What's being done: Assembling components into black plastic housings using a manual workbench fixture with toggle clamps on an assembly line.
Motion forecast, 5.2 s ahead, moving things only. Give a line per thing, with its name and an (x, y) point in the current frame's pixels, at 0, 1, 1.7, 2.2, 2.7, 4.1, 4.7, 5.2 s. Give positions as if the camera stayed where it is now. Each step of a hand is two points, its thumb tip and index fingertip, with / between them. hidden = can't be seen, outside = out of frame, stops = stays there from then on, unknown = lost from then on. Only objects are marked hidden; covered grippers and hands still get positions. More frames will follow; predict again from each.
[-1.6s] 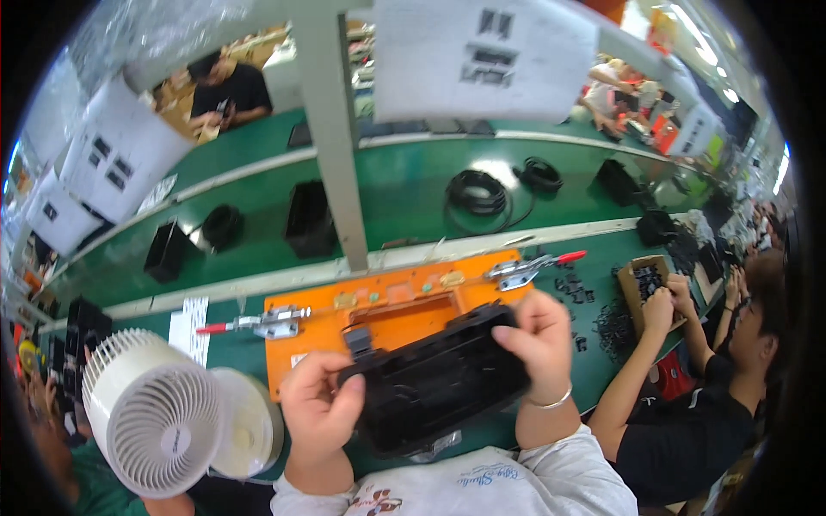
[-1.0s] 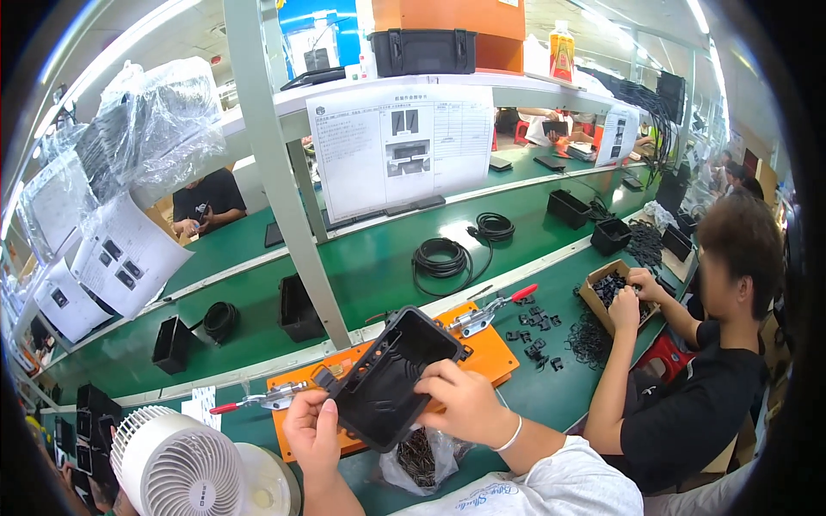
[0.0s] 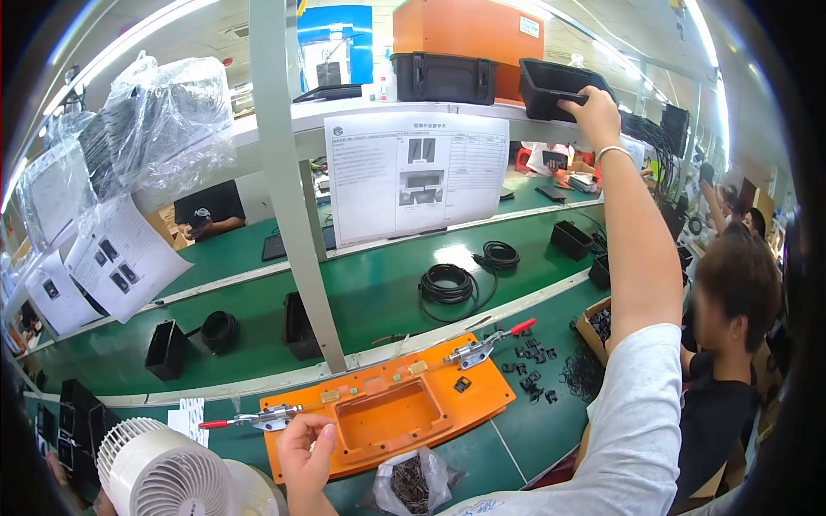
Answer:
black plastic housing: (563, 90) (528, 90) (531, 94) (531, 94) hidden hidden hidden hidden
black plastic housing: (302, 325) (302, 325) (328, 318) (390, 365) (386, 404) (386, 412) stops
small black latch clip: hidden hidden hidden hidden hidden (527, 380) (423, 441) (419, 444)
small black latch clip: hidden hidden hidden hidden hidden hidden (397, 422) (405, 456)
left hand: (326, 426)/(328, 424) (358, 432)/(354, 426) (365, 439)/(356, 427) (340, 444)/(337, 432) (331, 440)/(326, 429) (367, 436)/(358, 419) (392, 433)/(388, 420) (419, 462)/(419, 452)
right hand: (560, 102)/(581, 95) (524, 112)/(528, 100) (358, 334)/(344, 319) (374, 413)/(374, 403) (356, 464)/(367, 440) (527, 378)/(520, 377) (434, 434)/(420, 422) (430, 444)/(427, 439)

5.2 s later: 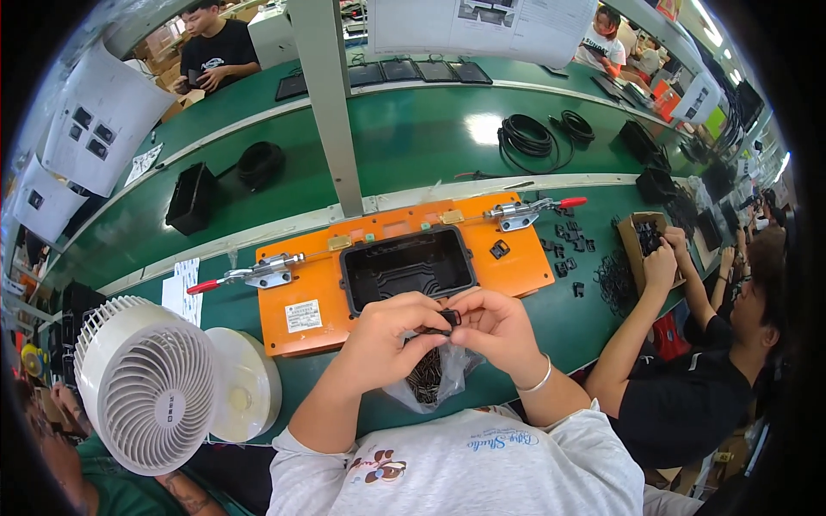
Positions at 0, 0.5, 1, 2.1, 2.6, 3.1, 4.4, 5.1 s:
small black latch clip: (448, 319) (441, 215) (433, 217) stops
small black latch clip: (423, 329) (371, 284) (334, 275) (348, 225) (355, 230) stops
left hand: (440, 341)/(444, 327) (373, 299)/(376, 280) (338, 280)/(331, 260) (360, 230)/(356, 222) (363, 235)/(357, 218) (414, 369)/(413, 364) (348, 267)/(348, 261) (237, 281)/(211, 278)
right hand: (458, 319)/(455, 312) (445, 211)/(447, 204) (435, 217)/(437, 210) (420, 286)/(427, 284) (426, 329)/(427, 318) (435, 368)/(437, 363) (455, 239)/(456, 211) (367, 261)/(361, 214)

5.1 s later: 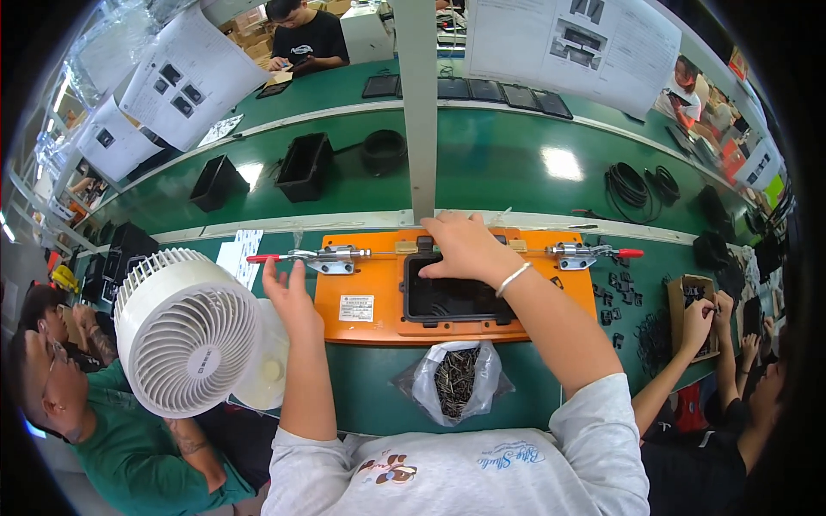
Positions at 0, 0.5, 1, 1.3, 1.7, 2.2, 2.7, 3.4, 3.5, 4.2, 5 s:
red-handled toggle clamp lever: (279, 257) (261, 236) (276, 242) (276, 243) (271, 242) (272, 243) (327, 229) (332, 232) (329, 231) (329, 231) (340, 245)
left hand: (299, 261)/(273, 252) (240, 212)/(245, 221) (238, 206)/(247, 221) (243, 206)/(249, 218) (244, 207)/(250, 218) (242, 207)/(247, 219) (321, 204)/(318, 222) (345, 213)/(337, 230) (341, 213)/(335, 228) (341, 213)/(334, 230) (361, 218)/(353, 233)
right hand: (427, 270)/(431, 225) (423, 268)/(429, 234) (425, 268)/(431, 239) (426, 269)/(431, 235) (428, 245)/(430, 234) (426, 250)/(427, 237) (422, 250)/(427, 239) (421, 249)/(424, 238) (421, 249)/(425, 238) (420, 250)/(424, 238) (429, 244)/(435, 238)

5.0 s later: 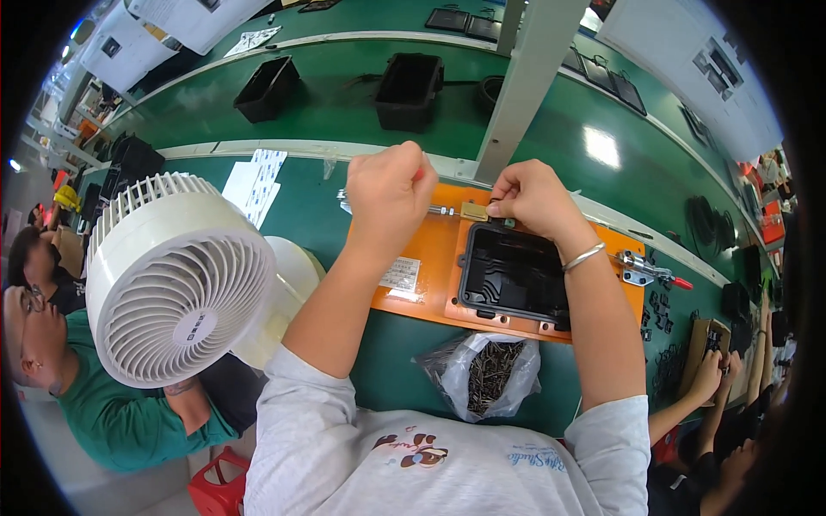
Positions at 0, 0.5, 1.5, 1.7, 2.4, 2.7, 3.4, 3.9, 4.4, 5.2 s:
black plastic housing: (514, 275) (514, 275) (514, 275) (514, 275) (514, 275) (514, 275) (558, 279) (558, 307) (569, 335) (545, 268)
red-handled toggle clamp lever: (387, 187) (405, 190) (306, 192) stops
red-handled toggle clamp lever: (670, 279) (670, 279) (670, 279) (670, 279) (613, 232) (674, 262) (672, 280) stops
small black latch clip: (574, 234) (574, 234) (574, 234) (574, 234) (574, 234) (574, 234) (619, 223) (644, 247) (655, 267) (607, 225)
small black latch clip: (497, 209) (501, 209) (497, 211) (497, 212) (497, 212) (504, 205) (522, 187) (532, 207) (543, 232) (511, 189)
left hand: (425, 161)/(414, 178) (440, 173)/(429, 182) (531, 258)/(536, 194) (550, 262)/(556, 200) (552, 251)/(555, 209) (536, 254)/(531, 209) (498, 273)/(461, 279) (537, 354)/(501, 366) (507, 325)/(464, 330) (484, 239)/(480, 188)
right hand: (493, 209)/(502, 205) (495, 209)/(505, 203) (607, 168)/(602, 160) (701, 262)/(701, 263) (596, 220)/(604, 222) (705, 233)/(710, 235) (609, 270)/(623, 265) (614, 279)/(629, 278) (638, 322)/(655, 287) (603, 268)/(600, 234)

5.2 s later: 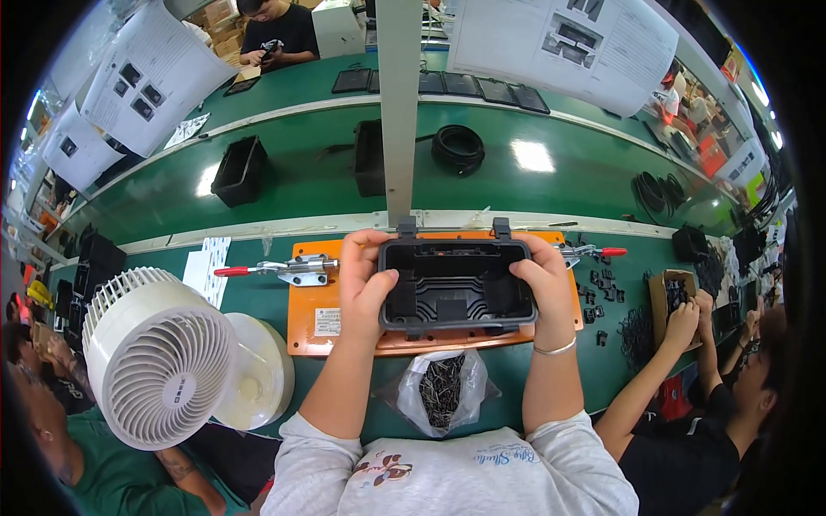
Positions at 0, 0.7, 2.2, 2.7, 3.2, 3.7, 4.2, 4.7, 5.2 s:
black plastic housing: (456, 284) (450, 287) (439, 298) (439, 298) (439, 298) (439, 298) (439, 298) (450, 288) (467, 324)
red-handled toggle clamp lever: (249, 271) (249, 271) (280, 242) (296, 246) (302, 248) (308, 248) (249, 268) stops
small black latch clip: (501, 228) (492, 231) (485, 248) (485, 248) (485, 248) (485, 248) (485, 248) (499, 233) (558, 256)
small black latch clip: (407, 227) (401, 234) hidden hidden hidden hidden (406, 250) (413, 235) (465, 270)
left hand: (392, 275)/(379, 234) (386, 281)/(397, 246) (287, 206)/(289, 243) (313, 210)/(303, 249) (319, 213)/(307, 248) (325, 212)/(312, 247) (259, 233)/(233, 239) (398, 292)/(379, 272) (438, 356)/(409, 310)
right hand: (515, 267)/(504, 238) (501, 269)/(493, 234) (403, 279)/(399, 228) (405, 281)/(399, 228) unknown

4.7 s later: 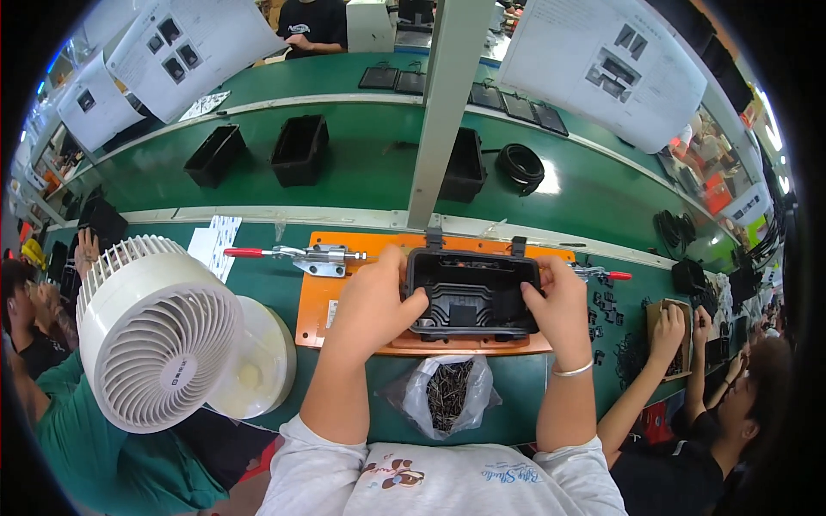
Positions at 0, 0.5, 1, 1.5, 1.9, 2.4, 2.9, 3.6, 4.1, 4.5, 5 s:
black plastic housing: (472, 294) (502, 329) (526, 316) (594, 207) (615, 195) stops
black plastic housing: (462, 164) (462, 164) (462, 164) (462, 164) (462, 164) (537, 206) (477, 283) (475, 298) (463, 300) (471, 299) (471, 299)
small black latch clip: (519, 246) (579, 275) (593, 285) hidden hidden hidden hidden hidden hidden hidden hidden
small black latch clip: (435, 239) (489, 278) (472, 277) hidden hidden hidden hidden hidden hidden hidden hidden
small black latch clip: (550, 298) (550, 298) (550, 298) (550, 298) (550, 298) (550, 298) (550, 298) (550, 298) (550, 298) (547, 297) (509, 343)
left hand: (418, 293)/(401, 271) (462, 359)/(445, 311) (447, 338)/(456, 283) (444, 327)/(439, 253) (448, 330)/(448, 259) (475, 344)/(456, 250) (412, 292)/(394, 201) (412, 338)/(420, 245) (395, 345)/(398, 248) (436, 351)/(437, 267) (492, 353)/(496, 335)
right hand: (529, 286)/(538, 259) (564, 299)/(580, 276) (579, 309)/(597, 288) (610, 207)/(615, 211) (487, 212)/(483, 176) (554, 222)/(556, 210) (529, 319)/(530, 264) (500, 347)/(502, 331) (484, 346)/(479, 327) (537, 302)/(548, 292) (512, 334)/(501, 338)

